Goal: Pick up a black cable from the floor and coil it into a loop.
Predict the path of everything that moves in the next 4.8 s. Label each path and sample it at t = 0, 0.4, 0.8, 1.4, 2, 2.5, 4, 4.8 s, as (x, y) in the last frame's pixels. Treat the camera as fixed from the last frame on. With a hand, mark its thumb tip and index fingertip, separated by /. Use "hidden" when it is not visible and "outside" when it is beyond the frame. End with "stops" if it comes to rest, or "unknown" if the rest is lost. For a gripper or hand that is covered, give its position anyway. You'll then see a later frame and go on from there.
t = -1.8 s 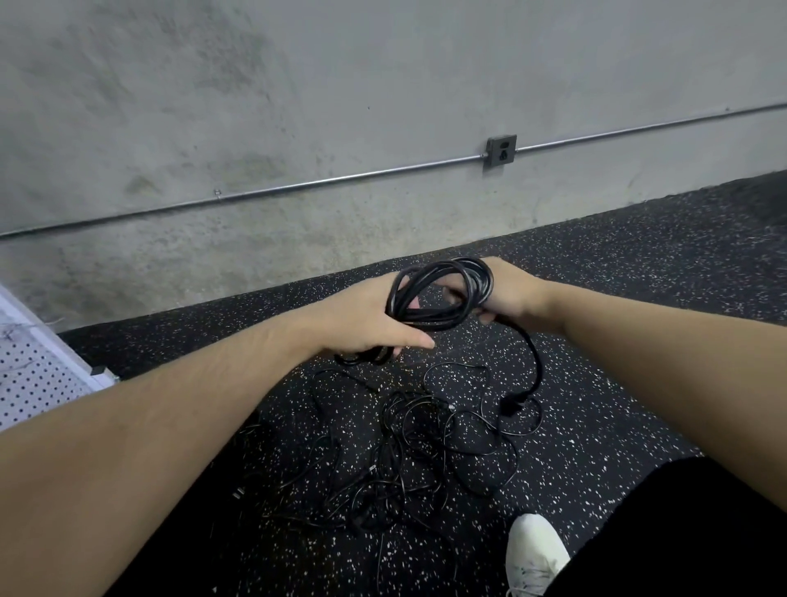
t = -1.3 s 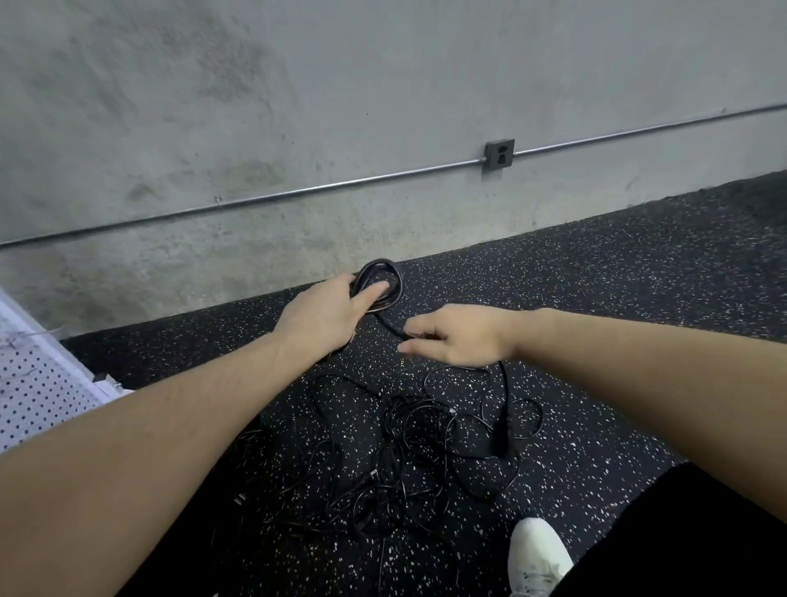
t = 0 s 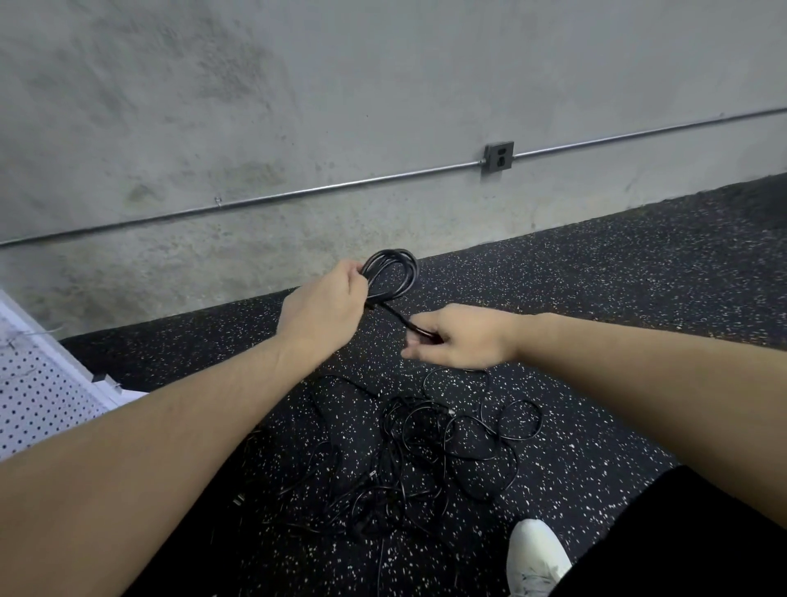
black power cable: (379, 283) (404, 320) (435, 320) (400, 288) (354, 294) (366, 275) (391, 290) (381, 302)
left hand: (355, 266)/(364, 281) (384, 287)/(354, 327) (431, 309)/(392, 338) (401, 280)/(392, 247) (351, 279)/(352, 294) (362, 265)/(361, 291) (406, 281)/(406, 268) (385, 267)/(400, 295)
right hand: (404, 351)/(422, 354) (403, 302)/(398, 296) (421, 306)/(413, 307) (410, 307)/(412, 329) (392, 315)/(383, 296) (367, 281)/(392, 263) (435, 262)/(405, 264) (406, 264)/(391, 269)

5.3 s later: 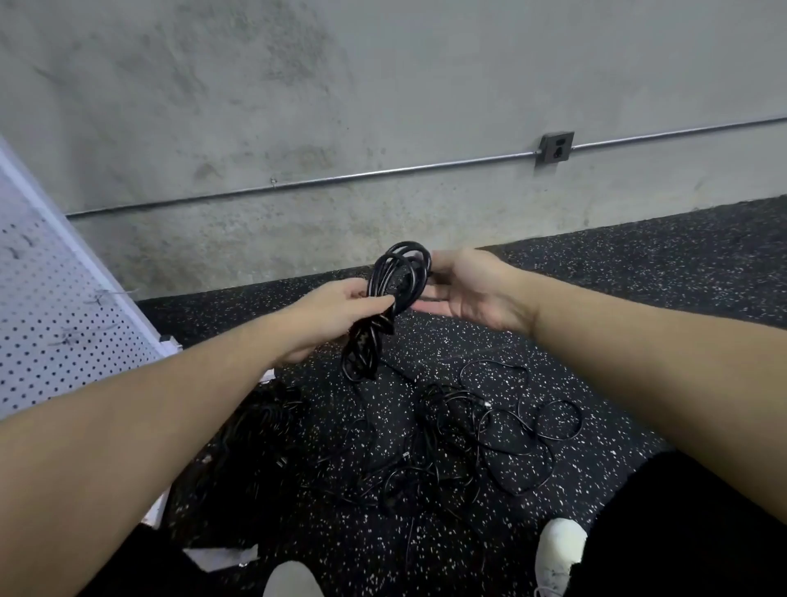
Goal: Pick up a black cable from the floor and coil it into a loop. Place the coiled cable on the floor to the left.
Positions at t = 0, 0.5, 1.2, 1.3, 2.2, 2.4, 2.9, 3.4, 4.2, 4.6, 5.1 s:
black power cable: (387, 299) (275, 374) (276, 395) (276, 404) (284, 389) (284, 389) hidden hidden hidden hidden hidden
long black power cable: (473, 437) (473, 437) (473, 437) (473, 437) (451, 447) (450, 438) (447, 338) (474, 282) (519, 304) (536, 292) (548, 313)
left hand: (393, 298)/(393, 299) (267, 393)/(254, 394) (264, 393)/(266, 388) (280, 388)/(282, 385) (403, 458)/(403, 451) (424, 430)/(413, 440) (429, 302)/(431, 309) (499, 305)/(508, 325) (577, 255)/(572, 293) (550, 325)/(551, 345) (577, 228)/(590, 249)
right hand: (424, 273)/(404, 270) (323, 341)/(324, 344) (330, 372)/(332, 377) (340, 372)/(341, 378) (445, 459)/(439, 454) (420, 412)/(428, 411) (433, 268)/(452, 283) (527, 141)/(520, 176) (545, 232)/(545, 261) (652, 218)/(636, 223) (539, 333)/(526, 348)

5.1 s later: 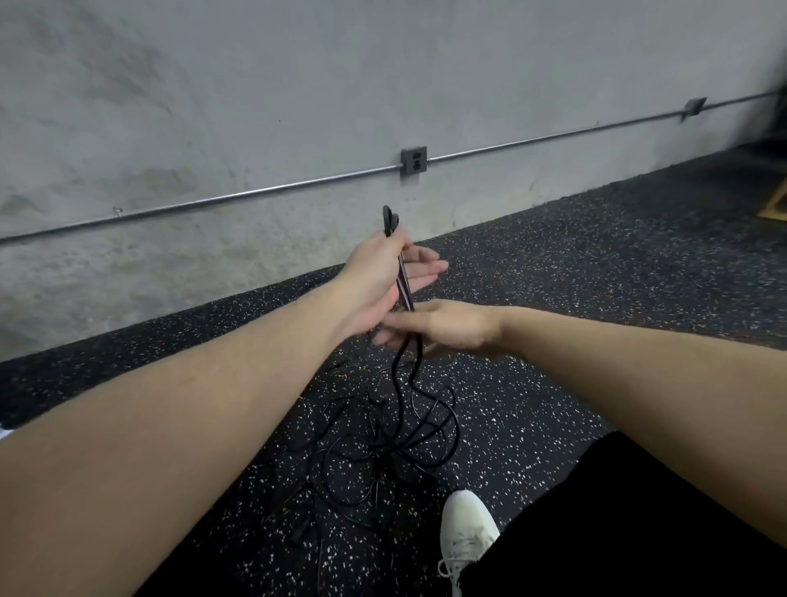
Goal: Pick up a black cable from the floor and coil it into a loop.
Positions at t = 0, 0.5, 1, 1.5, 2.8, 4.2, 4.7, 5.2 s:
long black power cable: (408, 308) (451, 296) (473, 293) (487, 300) (507, 330) (548, 308) (504, 314) (496, 315)
left hand: (401, 230)/(414, 246) (469, 323)/(463, 331) (473, 305)/(470, 316) (472, 359)/(468, 368) (482, 386)/(471, 401) (526, 301)/(526, 302) (499, 377)/(497, 383) (497, 331)/(498, 304)
right hand: (383, 327)/(380, 343) (498, 215)/(490, 231) (506, 240)/(485, 285) (545, 246)/(525, 246) (544, 244)/(526, 262) (575, 319)/(600, 314) (539, 268)/(557, 284) (509, 320)/(491, 296)

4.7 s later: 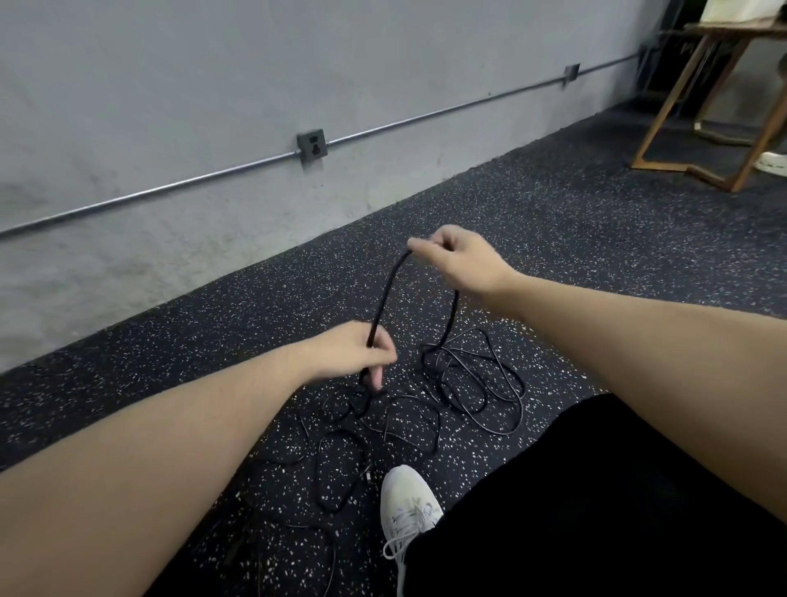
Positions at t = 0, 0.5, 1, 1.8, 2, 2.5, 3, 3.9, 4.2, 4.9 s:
long black power cable: (387, 292) (382, 293) (372, 312) (360, 343) (368, 348) (346, 402) (346, 442) (250, 328) (197, 355) (234, 274)
left hand: (395, 354)/(395, 360) (385, 310)/(382, 283) (344, 362)/(352, 366) (329, 337)/(318, 350) (327, 403)/(325, 405) (332, 453)/(341, 444) (323, 461)/(331, 464) (248, 328)/(252, 328) (208, 295)/(211, 301) (236, 277)/(255, 281)
right hand: (410, 241)/(430, 254) (393, 297)/(376, 275) (401, 260)/(425, 276) (374, 311)/(384, 318) (389, 341)/(397, 348) (371, 397)/(356, 394) (359, 457)/(361, 454) (277, 326)/(265, 294) (209, 300)/(211, 309) (290, 249)/(271, 243)

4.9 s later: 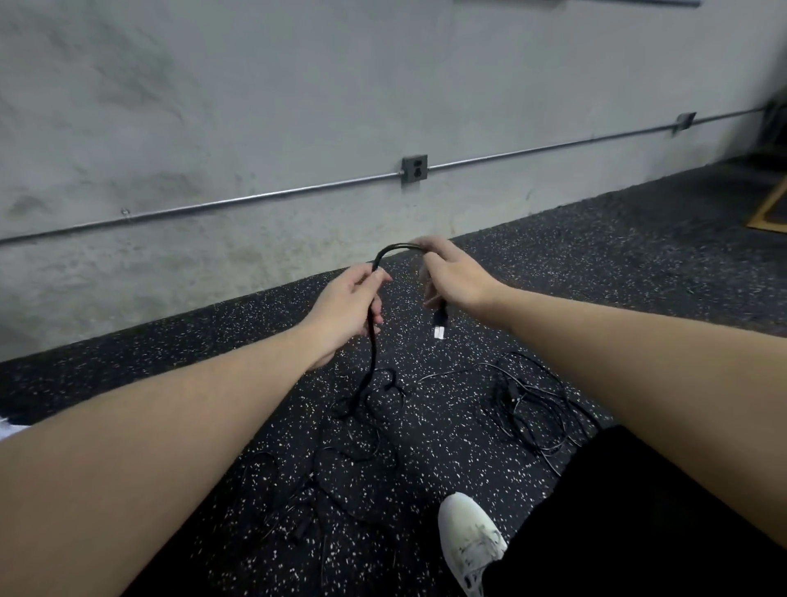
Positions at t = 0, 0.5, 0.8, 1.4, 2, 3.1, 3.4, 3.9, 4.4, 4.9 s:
long black power cable: (376, 271) (379, 296) (390, 290) (383, 273) (318, 296) (308, 252) (315, 280) (350, 260) (341, 280) (324, 272)
left hand: (379, 274)/(393, 279) (387, 262)/(391, 263) (399, 245)/(396, 248) (389, 276)/(398, 298) (332, 241)/(332, 244) (322, 238)/(338, 243) (324, 277)/(330, 278) (357, 281)/(363, 302) (344, 314)/(356, 317) (329, 293)/(339, 277)
right hand: (428, 256)/(409, 249) (412, 252)/(396, 289) (402, 246)/(376, 274) (401, 221)/(366, 249) (380, 273)/(380, 298) (323, 346)/(355, 352) (360, 283)/(379, 300) (370, 241)/(399, 252) (356, 252)/(387, 244) (344, 236)/(355, 248)

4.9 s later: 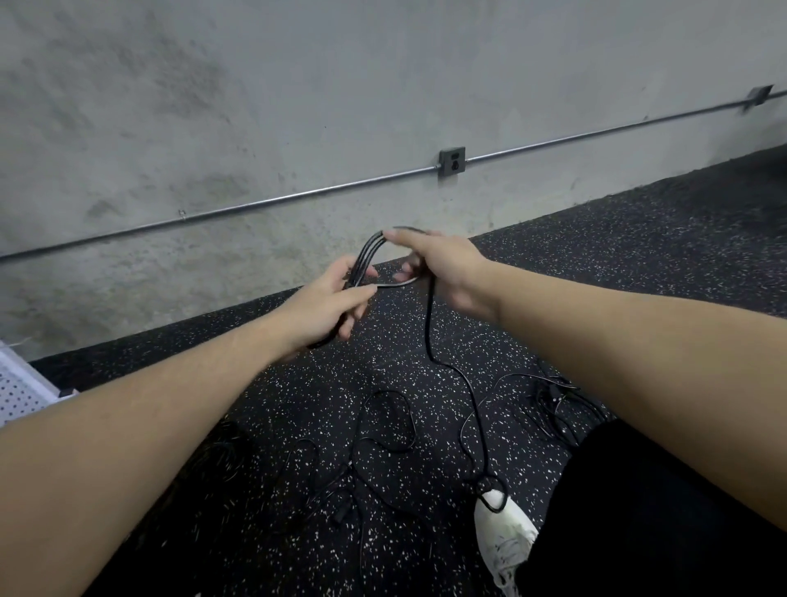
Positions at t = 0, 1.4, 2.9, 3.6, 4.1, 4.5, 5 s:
long black power cable: (364, 268) (305, 235) (362, 279) (331, 260) (274, 248) (299, 245) (308, 247)
left hand: (369, 288)/(379, 273) (317, 245)/(334, 231) (380, 327)/(360, 309) (357, 270)/(336, 258) (301, 249)/(289, 242) (325, 244)/(312, 236) (337, 261)/(328, 262)
right hand: (384, 233)/(395, 245) (361, 364)/(389, 366) (379, 201)/(393, 187) (342, 326)/(349, 308) (376, 328)/(405, 327) (335, 349)/(343, 339) (339, 307)/(387, 312)

